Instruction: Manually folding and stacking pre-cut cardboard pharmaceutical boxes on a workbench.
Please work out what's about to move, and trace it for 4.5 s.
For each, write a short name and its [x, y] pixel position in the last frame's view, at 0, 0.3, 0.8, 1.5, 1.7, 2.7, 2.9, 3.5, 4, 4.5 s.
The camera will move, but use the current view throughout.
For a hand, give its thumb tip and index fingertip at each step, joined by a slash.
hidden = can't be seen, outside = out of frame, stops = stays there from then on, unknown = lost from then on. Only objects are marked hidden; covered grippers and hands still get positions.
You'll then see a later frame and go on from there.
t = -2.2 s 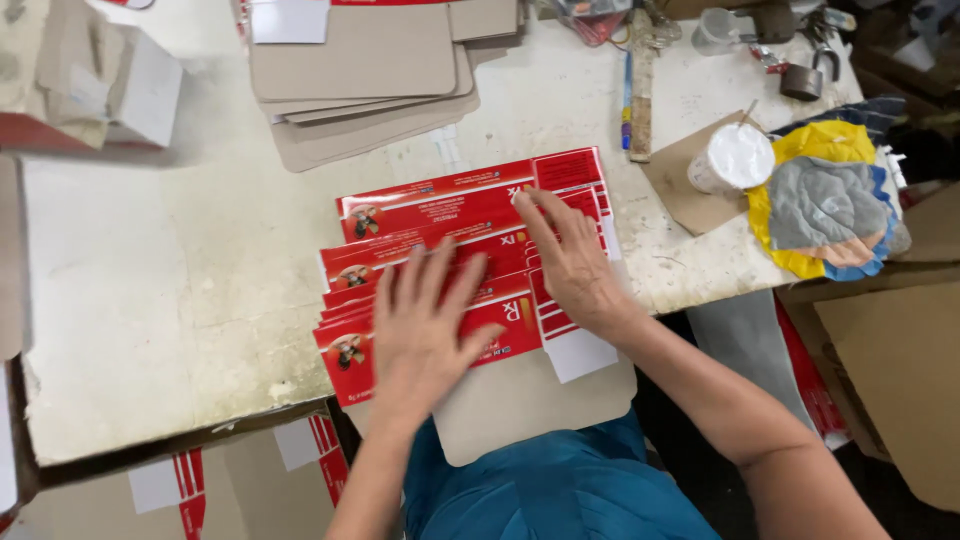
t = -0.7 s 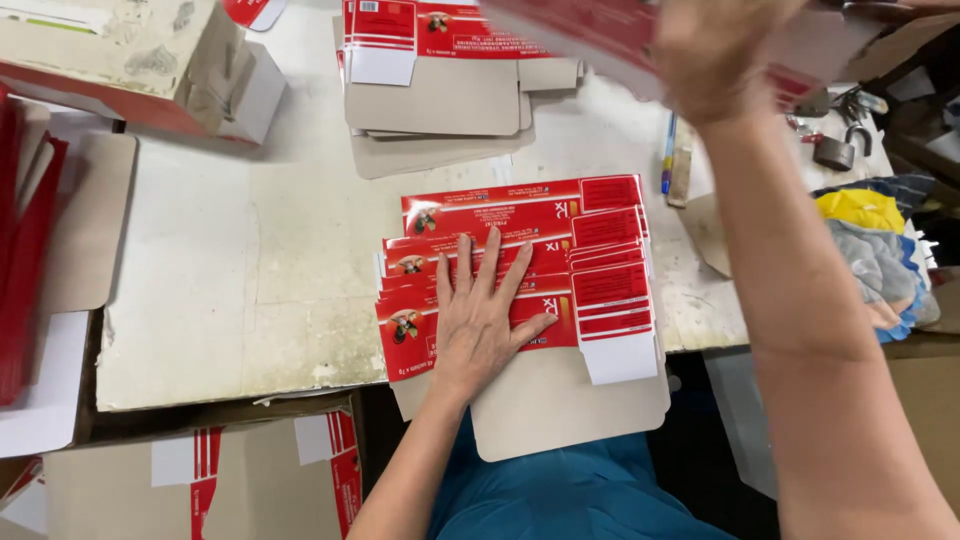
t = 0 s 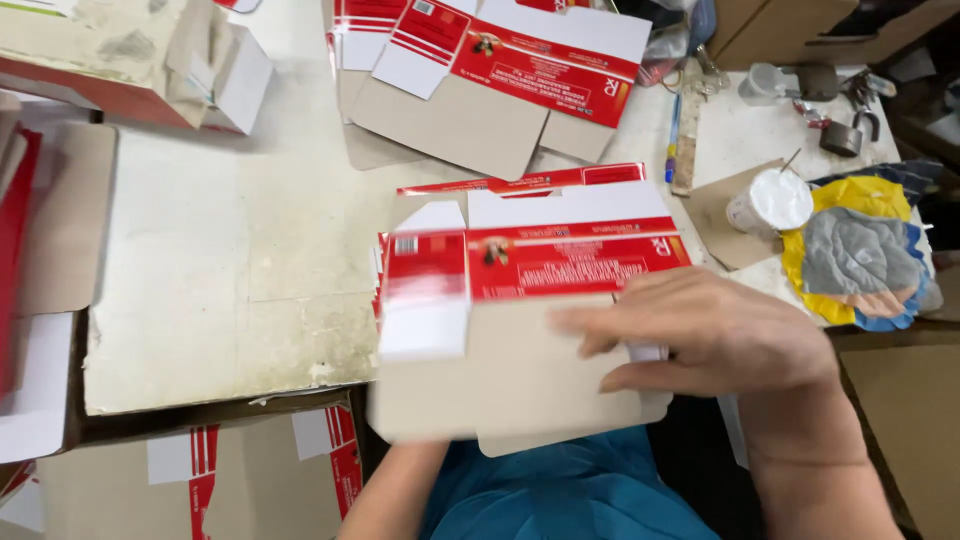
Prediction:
red and white carton blank: [525, 307] [528, 338] [649, 312] [541, 348] [514, 325] [546, 314] [546, 314] [542, 317] [549, 318] [544, 330]
left hand: [557, 316]/[522, 244] [535, 295]/[490, 226] [423, 269]/[383, 219] [422, 329]/[463, 305] [358, 303]/[392, 284] [495, 336]/[423, 280] [494, 335]/[422, 277] [497, 332]/[424, 277] [496, 319]/[435, 299] [524, 329]/[497, 286]
right hand: [606, 373]/[560, 319] [643, 234]/[738, 140] [866, 249]/outside [644, 296]/[690, 203] [592, 279]/[678, 202] [781, 221]/[777, 179] [786, 224]/[800, 191] [700, 256]/[684, 246] [467, 281]/[423, 249] [629, 302]/[721, 244]

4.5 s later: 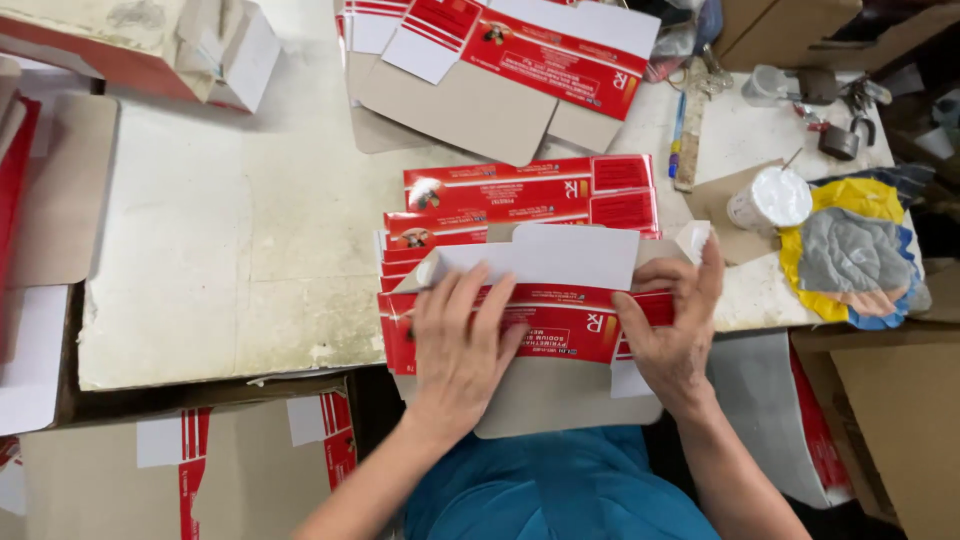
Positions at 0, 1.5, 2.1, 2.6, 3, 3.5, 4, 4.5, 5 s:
red and white carton blank: [540, 320] [586, 339] [596, 336] [575, 354] [521, 356] [383, 330] [383, 330] [383, 330] hidden
red and white carton blank: [507, 69] [507, 69] [507, 69] [507, 69] [507, 69] [509, 61] [626, 286] [621, 327] [520, 341]
left hand: [519, 320]/[495, 274] [616, 348]/[588, 343] [616, 336]/[582, 332] [587, 353]/[566, 344] [525, 309]/[502, 249] [560, 315]/[536, 243] [406, 266]/[391, 215] [454, 284]/[463, 261] [387, 326]/[442, 306]
right hand: [623, 296]/[714, 240] [548, 281]/[511, 195] [615, 272]/[591, 157] [641, 291]/[643, 162] [589, 257]/[587, 205] [620, 83]/[707, 27] [808, 301]/[919, 198] [783, 314]/[837, 189] [610, 296]/[691, 207]

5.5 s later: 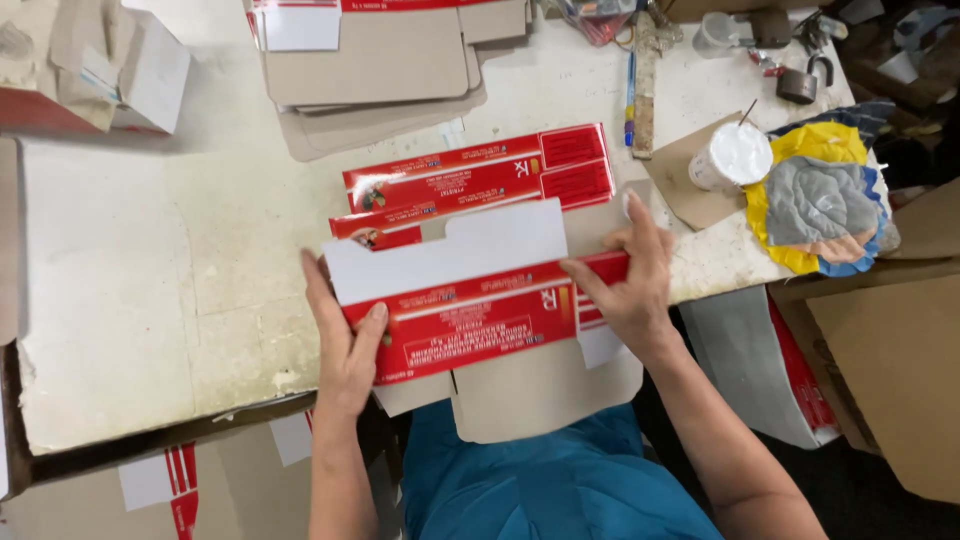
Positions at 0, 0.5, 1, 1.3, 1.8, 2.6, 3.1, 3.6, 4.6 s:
red and white carton blank: [487, 315] [501, 306] [506, 310] [509, 310] [506, 308] [502, 307] [511, 308] [510, 305] [517, 337]
left hand: [376, 305]/[299, 257] [474, 335]/[395, 279] [473, 331]/[393, 283] [474, 331]/[395, 282] [474, 331]/[393, 284] [475, 328]/[392, 280] [477, 324]/[392, 285] [473, 315]/[408, 297] [485, 283]/[515, 205]
right hand: [563, 265]/[628, 195] [568, 258]/[641, 183] [740, 199]/[746, 156] [769, 215]/[741, 179] [755, 187]/[769, 146] [670, 229]/[643, 208] [641, 222]/[632, 212] [452, 219]/[423, 201] [645, 273]/[761, 212]

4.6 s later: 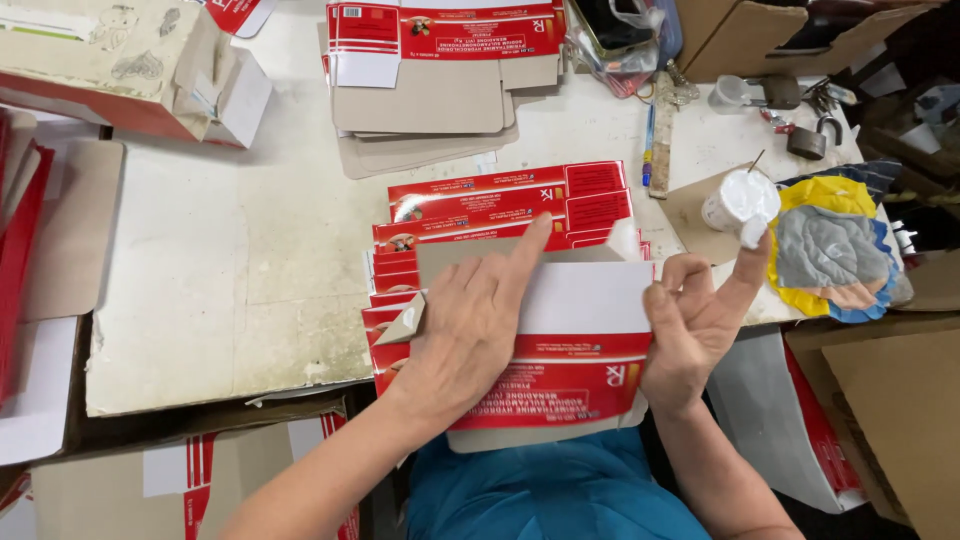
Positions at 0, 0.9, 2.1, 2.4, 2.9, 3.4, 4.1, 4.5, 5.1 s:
red and white carton blank: [533, 337] [561, 339] [505, 348] [366, 350] [366, 350] [366, 350] [366, 350] [366, 350] hidden
red and white carton blank: [442, 54] [442, 54] [442, 54] [442, 54] [443, 49] [513, 309] [588, 343] [531, 340] [498, 339]
left hand: [507, 289]/[534, 221] [584, 350]/[561, 354] [531, 313]/[496, 245] [535, 303]/[492, 236] [533, 305]/[490, 240] [465, 290]/[436, 236] [457, 299]/[440, 259] [414, 317]/[448, 270] [403, 316]/[346, 260]
right hand: [652, 291]/[757, 239] [539, 274]/[477, 213] [542, 242]/[554, 189] [478, 174]/[491, 78] [464, 101]/[421, 48] [639, 233]/[746, 139] [750, 285]/[794, 178] [601, 287]/[661, 200] [565, 298]/[600, 242]

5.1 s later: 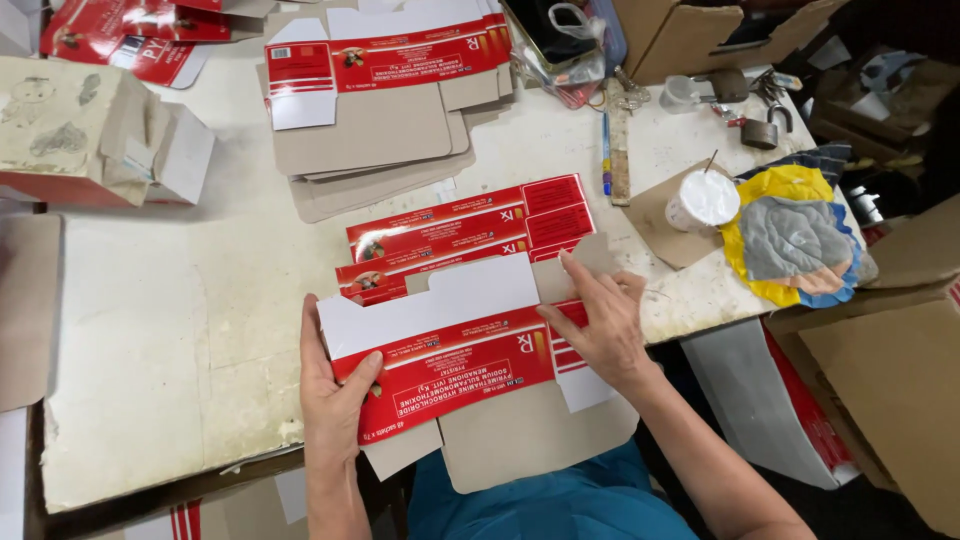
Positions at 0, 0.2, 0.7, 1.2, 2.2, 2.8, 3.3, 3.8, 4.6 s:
red and white carton blank: [477, 363] [497, 358] [502, 349] [501, 348] [506, 346] [502, 341] [491, 356] [505, 358] [528, 383]
left hand: [377, 351]/[314, 298] [389, 359]/[355, 324] [476, 365]/[385, 327] [474, 360]/[386, 324] [473, 345]/[406, 333] [470, 346]/[396, 334] [473, 327]/[484, 267] [512, 380]/[485, 369] [524, 379]/[507, 375]
right hand: [542, 312]/[569, 254] [546, 308]/[577, 249] [576, 273]/[620, 205] [650, 251]/[621, 232] [473, 266]/[441, 247] [470, 305]/[430, 308] [609, 289]/[672, 228] [561, 396]/[525, 285] [580, 275]/[559, 187]

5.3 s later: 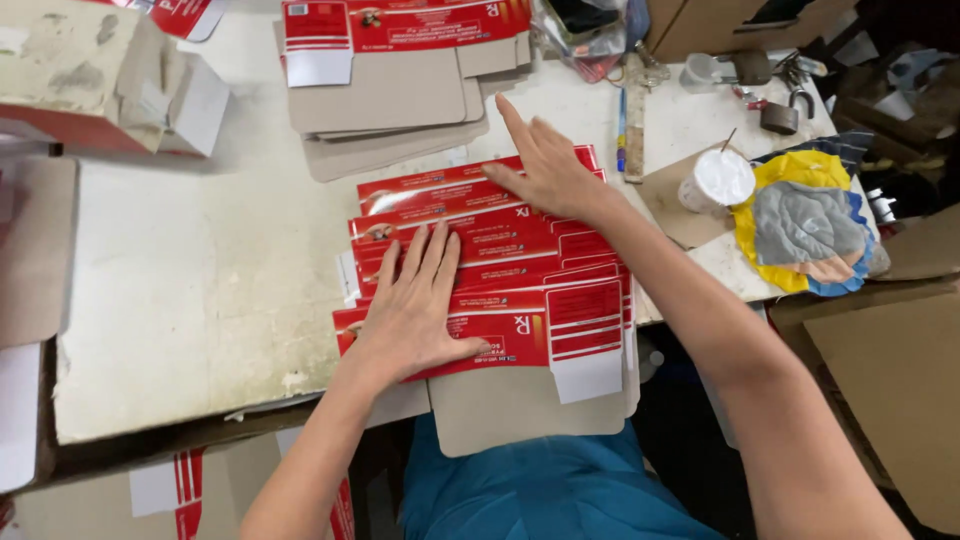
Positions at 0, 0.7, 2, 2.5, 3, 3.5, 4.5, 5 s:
red and white carton blank: [487, 348] [486, 383] hidden hidden hidden hidden hidden hidden
stack of folded red cartons: [485, 285] [480, 362] [497, 255] [493, 276] [485, 266] [474, 279] [482, 276] [486, 275]
left hand: [482, 349]/[446, 234] [457, 389]/[432, 305] [471, 292]/[441, 278] [464, 330]/[416, 308] [411, 329]/[371, 229] [373, 378]/[236, 250] [374, 373]/[257, 254] [341, 337]/[267, 304]
right hand: [486, 170]/[506, 97] [531, 354]/[464, 253] [410, 251]/[386, 195] [516, 278]/[494, 153] [584, 285]/[540, 116] [628, 289]/[678, 106] [621, 304]/[699, 133] [603, 245]/[712, 116]

